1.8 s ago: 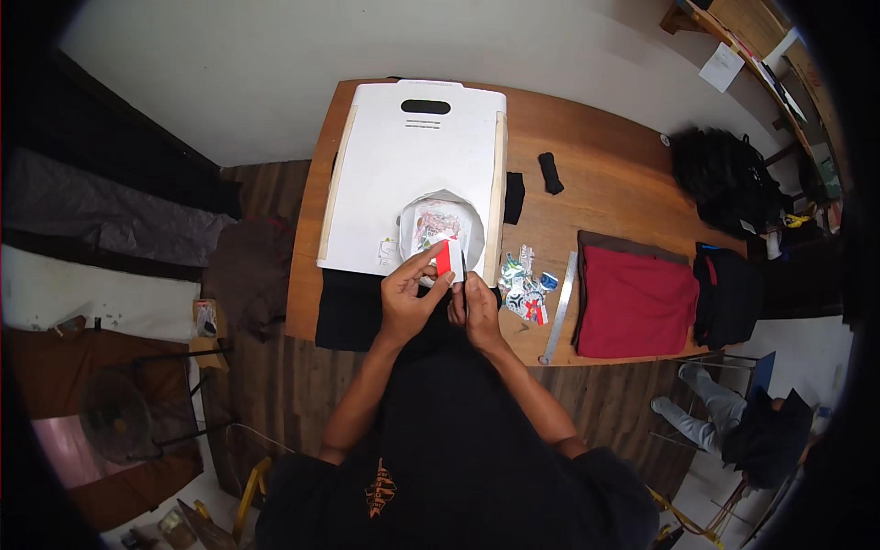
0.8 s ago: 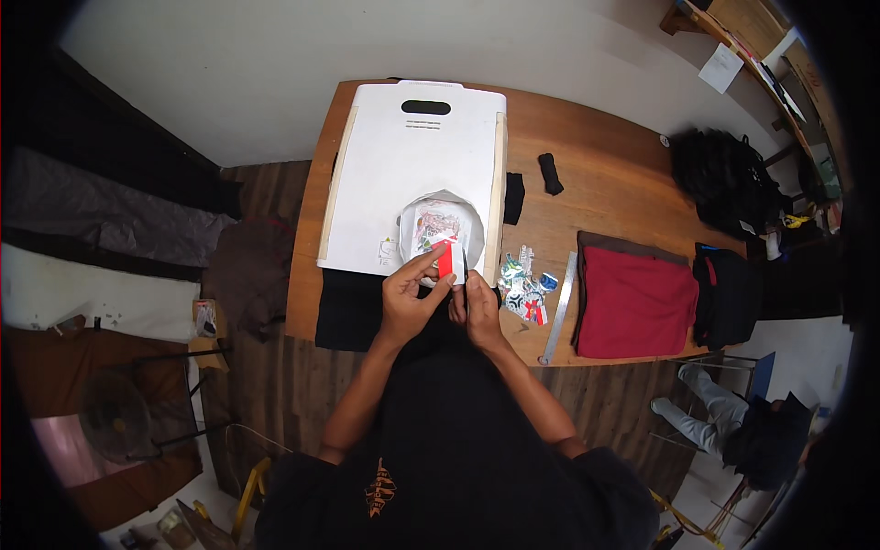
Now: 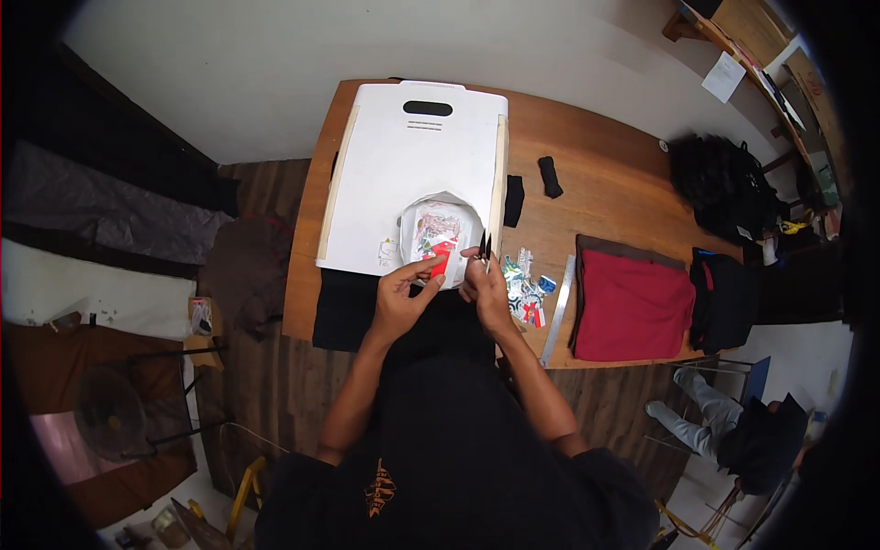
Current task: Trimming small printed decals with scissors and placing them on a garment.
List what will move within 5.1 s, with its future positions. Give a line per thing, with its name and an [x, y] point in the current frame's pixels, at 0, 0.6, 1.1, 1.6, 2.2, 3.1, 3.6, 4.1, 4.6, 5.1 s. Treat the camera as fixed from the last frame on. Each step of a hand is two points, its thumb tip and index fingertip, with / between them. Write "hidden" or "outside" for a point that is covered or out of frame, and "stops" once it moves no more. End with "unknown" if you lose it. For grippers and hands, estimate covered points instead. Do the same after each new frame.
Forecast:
red and white decal: [444, 265] [438, 269] [429, 258] [425, 252] [427, 245] stops
small black scissors: [485, 256] [480, 267] [461, 289] [449, 279] [442, 270] stops
left hand: [434, 278]/[432, 253] [426, 275]/[427, 261] [414, 266]/[417, 246] [414, 257]/[416, 236] [417, 250]/[420, 229] stops
right hand: [469, 257]/[456, 253] [449, 267]/[448, 271] [461, 278]/[443, 276] [451, 285]/[429, 286] [443, 280]/[421, 284] [441, 279]/[420, 283] unknown

